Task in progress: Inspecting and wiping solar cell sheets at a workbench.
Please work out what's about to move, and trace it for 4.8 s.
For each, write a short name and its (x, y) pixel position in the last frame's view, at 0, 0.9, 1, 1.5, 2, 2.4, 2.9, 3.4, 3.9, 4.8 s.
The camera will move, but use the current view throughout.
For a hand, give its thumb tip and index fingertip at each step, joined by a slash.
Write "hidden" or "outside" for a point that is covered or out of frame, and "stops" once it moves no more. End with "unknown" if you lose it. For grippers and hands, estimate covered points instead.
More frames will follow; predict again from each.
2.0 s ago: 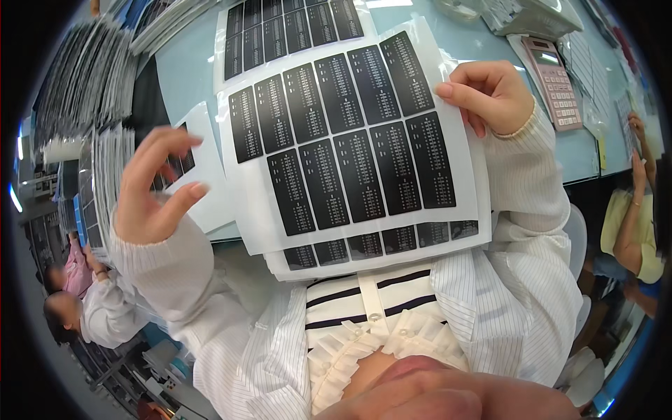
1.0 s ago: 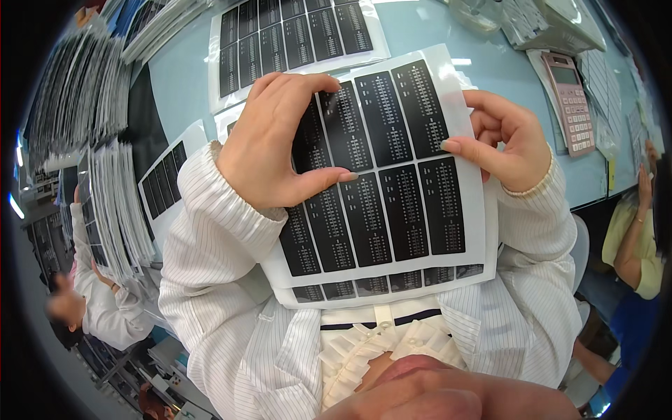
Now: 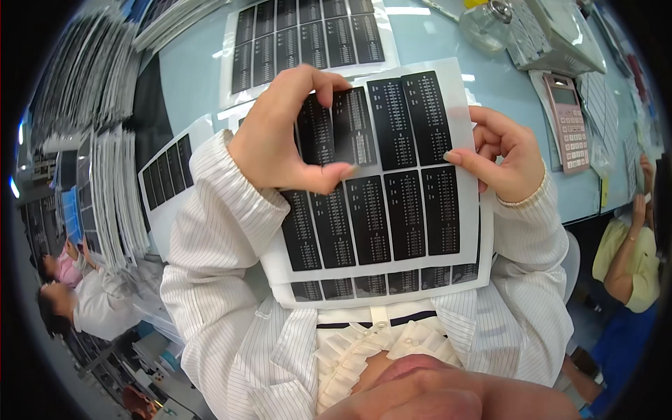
white backing sheet with black panels: (357, 176) (359, 160) (367, 147) (388, 131) (373, 155) (356, 174) (350, 170) (352, 177) (346, 174) (345, 161)
black printed panel: (354, 126) (187, 281) (200, 267) hidden hidden hidden hidden hidden hidden hidden
left hand: (345, 166)/(328, 100) (191, 273)/(185, 289) (205, 253)/(195, 266) (184, 197)/(172, 206) (151, 285)/(151, 285) (246, 189)/(238, 204) (208, 188)/(217, 206) (215, 194)/(218, 215) (206, 187)/(213, 205) (203, 170)/(227, 160)
right hand: (456, 158)/(453, 116) (466, 131)/(465, 85) (471, 124)/(473, 73) (479, 111)/(479, 70) (474, 128)/(474, 81) (464, 137)/(456, 105) (482, 131)/(490, 152) (480, 138)/(490, 158) (477, 128)/(490, 154) (471, 122)/(481, 151)

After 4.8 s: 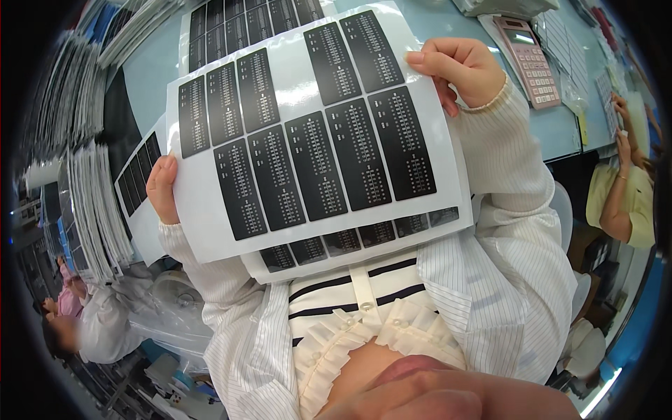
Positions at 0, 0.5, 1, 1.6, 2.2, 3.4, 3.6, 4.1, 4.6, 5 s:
left hand: (167, 162)/(189, 151) (166, 155)/(196, 138) (168, 156)/(192, 147) (181, 161)/(187, 178) (171, 166)/(184, 170) (180, 159)/(186, 177) (180, 160)/(185, 178) (176, 161)/(182, 179) (185, 159)/(193, 176) (192, 155)/(196, 176)
right hand: (409, 56)/(428, 85) (415, 56)/(431, 82) (417, 57)/(433, 83) (411, 62)/(426, 84) (401, 65)/(422, 88) (429, 50)/(439, 72) (431, 49)/(442, 74) (433, 53)/(444, 73) (447, 42)/(448, 64) (443, 39)/(441, 61)

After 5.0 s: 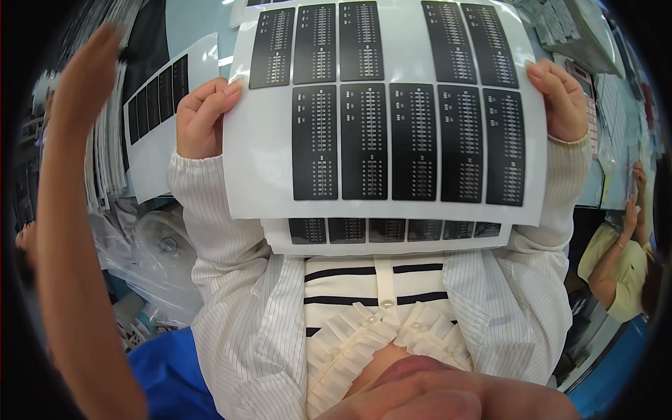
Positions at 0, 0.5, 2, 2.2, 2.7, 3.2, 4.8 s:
white backing sheet with black panels: (386, 87) (383, 86) (380, 78) (378, 79) (386, 85) (419, 60) (389, 88)
black printed panel: (413, 141) (413, 141) (406, 140) (410, 142) (301, 100) (143, 228) hidden
left hand: (232, 86)/(229, 112) (245, 201)/(236, 150) (393, 180)/(416, 106) (407, 182)/(411, 111) (238, 77)/(265, 78) (143, 247)/(144, 236) (244, 102)/(241, 127)
right hand: (539, 66)/(527, 83) (503, 65)/(508, 88) (496, 66)/(486, 74) (490, 74)/(479, 66) (498, 77)/(490, 62) (524, 63)/(516, 53) (502, 68)/(496, 76)

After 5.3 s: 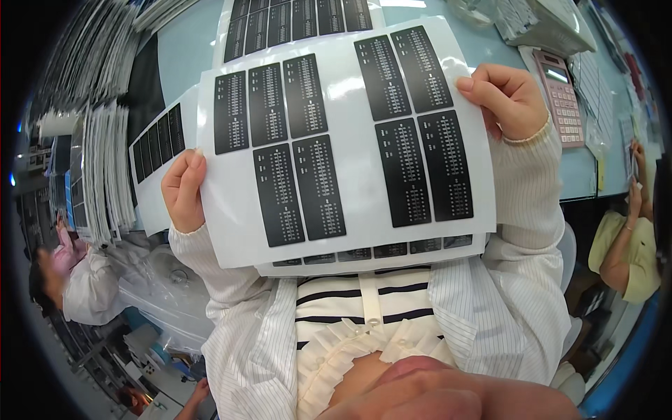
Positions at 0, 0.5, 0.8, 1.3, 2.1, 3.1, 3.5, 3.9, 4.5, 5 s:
white backing sheet with black panels: (336, 134) (335, 131) (339, 131) (341, 132) (341, 139) (359, 139) stops
black printed panel: (176, 128) (176, 128) (176, 128) (176, 128) (176, 128) (176, 128) (198, 112) (195, 117) (195, 119) (174, 101)
left hand: (197, 156)/(207, 173) (191, 155)/(204, 167) (199, 153)/(209, 169) (200, 156)/(213, 168) (202, 159)/(212, 176) (229, 184)/(209, 165) stops
right hand: (460, 81)/(474, 108) (462, 81)/(475, 106) (467, 77)/(479, 101) (470, 78)/(478, 97) (475, 82)/(486, 103) (193, 130)/(162, 112) (212, 139)/(186, 96) (205, 134)/(182, 96) (208, 139)/(196, 107) (178, 89)/(178, 86)

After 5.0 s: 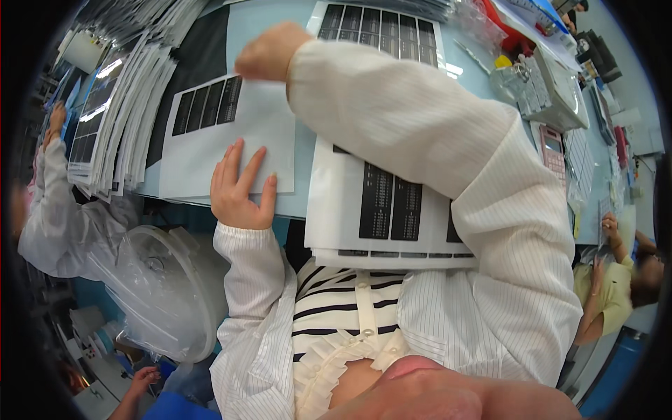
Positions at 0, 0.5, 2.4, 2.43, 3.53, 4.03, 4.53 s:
black printed panel: (242, 76) (451, 86) (433, 136) (433, 136) hidden hidden (446, 139)
black printed panel: (229, 100) (229, 100) (229, 100) (229, 100) (229, 100) (233, 101) (283, 122)
left hand: (272, 179)/(263, 152) (265, 175)/(254, 147) (302, 213)/(311, 173) (302, 213)/(311, 173) (271, 184)/(269, 162) stops
right hand: (252, 66)/(251, 63) (481, 100)/(472, 91) (449, 168)/(451, 156) (449, 168)/(451, 156) (261, 119)/(253, 87) (243, 117)/(245, 96) outside

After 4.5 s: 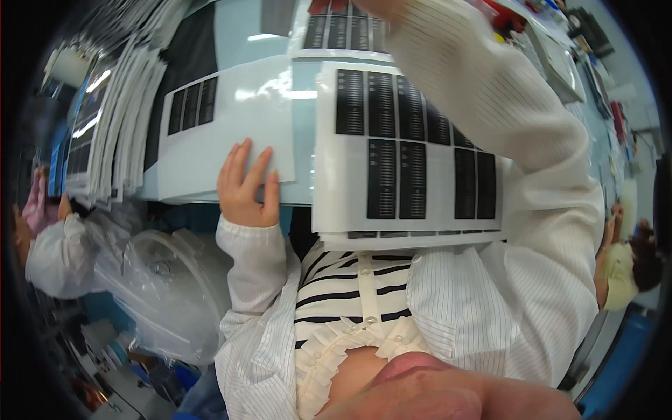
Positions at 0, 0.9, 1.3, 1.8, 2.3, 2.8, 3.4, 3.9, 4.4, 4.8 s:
black printed panel: (280, 113) (436, 182) (433, 182) (431, 182) (434, 181) (455, 161) stops
black printed panel: (207, 101) (207, 101) (207, 101) (207, 101) (207, 101) (207, 101) (218, 99) (213, 86) (275, 121) (366, 179)
left hand: (271, 177)/(270, 152) (290, 184)/(290, 187) (299, 191)/(294, 187) (302, 192)/(294, 188) (310, 190)/(302, 187) (266, 165)/(252, 146) (280, 170)/(263, 147) (283, 172)/(267, 147) (275, 171)/(261, 147) (318, 186)/(318, 158)
right hand: outside (458, 215)/(460, 201) (455, 216)/(457, 202) (452, 219)/(453, 204) (455, 224)/(459, 204) (494, 155)/(495, 134) (224, 124)/(225, 93) (215, 96)/(223, 85) (385, 111)/(376, 94) (378, 219)/(385, 203)

